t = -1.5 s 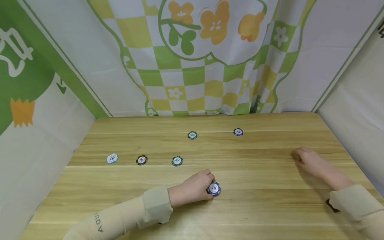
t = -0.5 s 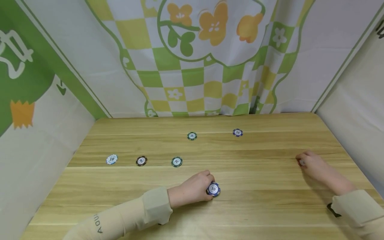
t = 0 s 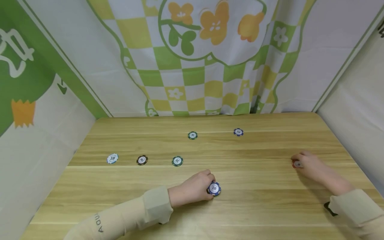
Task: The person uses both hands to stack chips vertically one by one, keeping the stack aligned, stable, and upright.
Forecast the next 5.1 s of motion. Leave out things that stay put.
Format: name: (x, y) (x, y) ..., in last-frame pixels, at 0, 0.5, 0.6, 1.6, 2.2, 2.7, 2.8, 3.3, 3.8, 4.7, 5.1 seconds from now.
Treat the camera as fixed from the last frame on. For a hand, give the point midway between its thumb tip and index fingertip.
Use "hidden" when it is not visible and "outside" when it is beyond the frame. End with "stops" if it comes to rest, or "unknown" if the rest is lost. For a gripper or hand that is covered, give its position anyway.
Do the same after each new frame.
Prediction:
red poker chip: (297, 164) (288, 171) (287, 171) (262, 178) (252, 176) (239, 177) (236, 178) (225, 181) (220, 186) (214, 188) (214, 188)
right hand: (286, 163) (277, 167) (276, 167) (256, 171) (246, 171) (233, 172) (231, 172) (222, 176) (217, 180) (211, 182) (214, 176)

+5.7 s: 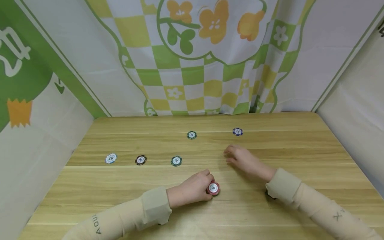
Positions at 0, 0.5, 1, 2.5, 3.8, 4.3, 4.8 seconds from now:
blue poker chip: (238, 132) (238, 132) hidden (240, 145) (238, 168) (232, 173) (226, 180)
right hand: (220, 155) (225, 142) (227, 135) (232, 144) (229, 161) (224, 167) (219, 174)

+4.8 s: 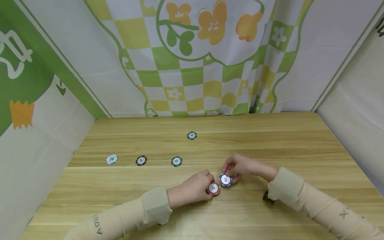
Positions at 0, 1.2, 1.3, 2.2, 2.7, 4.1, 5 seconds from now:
blue poker chip: (226, 180) (215, 187) stops
left hand: (206, 189) (206, 189) (206, 189) (207, 189) (204, 188) (180, 164) (175, 160)
right hand: (219, 174) (213, 182) (212, 182) (210, 182) (208, 186) stops

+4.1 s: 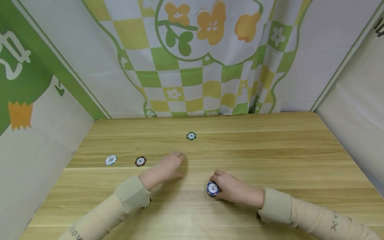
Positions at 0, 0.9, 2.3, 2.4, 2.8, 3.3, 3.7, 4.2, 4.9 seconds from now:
green poker chip: hidden (178, 162) (181, 168) (181, 169) (188, 175) (198, 182) (204, 185) (208, 187) (210, 187)
left hand: (179, 165) (174, 161) (178, 166) (179, 167) (185, 171) (191, 177) (196, 180) (199, 182) (201, 183)

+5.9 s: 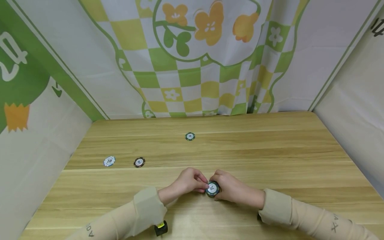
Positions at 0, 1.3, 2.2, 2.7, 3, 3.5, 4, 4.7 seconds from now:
green poker chip: (190, 137) (190, 137) (191, 137) (192, 138) (192, 141) (192, 146) (192, 151) (196, 160)
left hand: (202, 183) (186, 140) (186, 137) (187, 139) (186, 142) (188, 146) (189, 148) (191, 158)

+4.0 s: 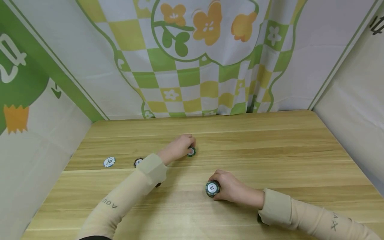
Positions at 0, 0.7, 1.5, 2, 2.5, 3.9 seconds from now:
green poker chip: (191, 151) (196, 160) (197, 175) (198, 183) (201, 184) (211, 187)
left hand: (189, 148) (191, 158) (192, 172) (195, 179) (196, 179) (202, 183)

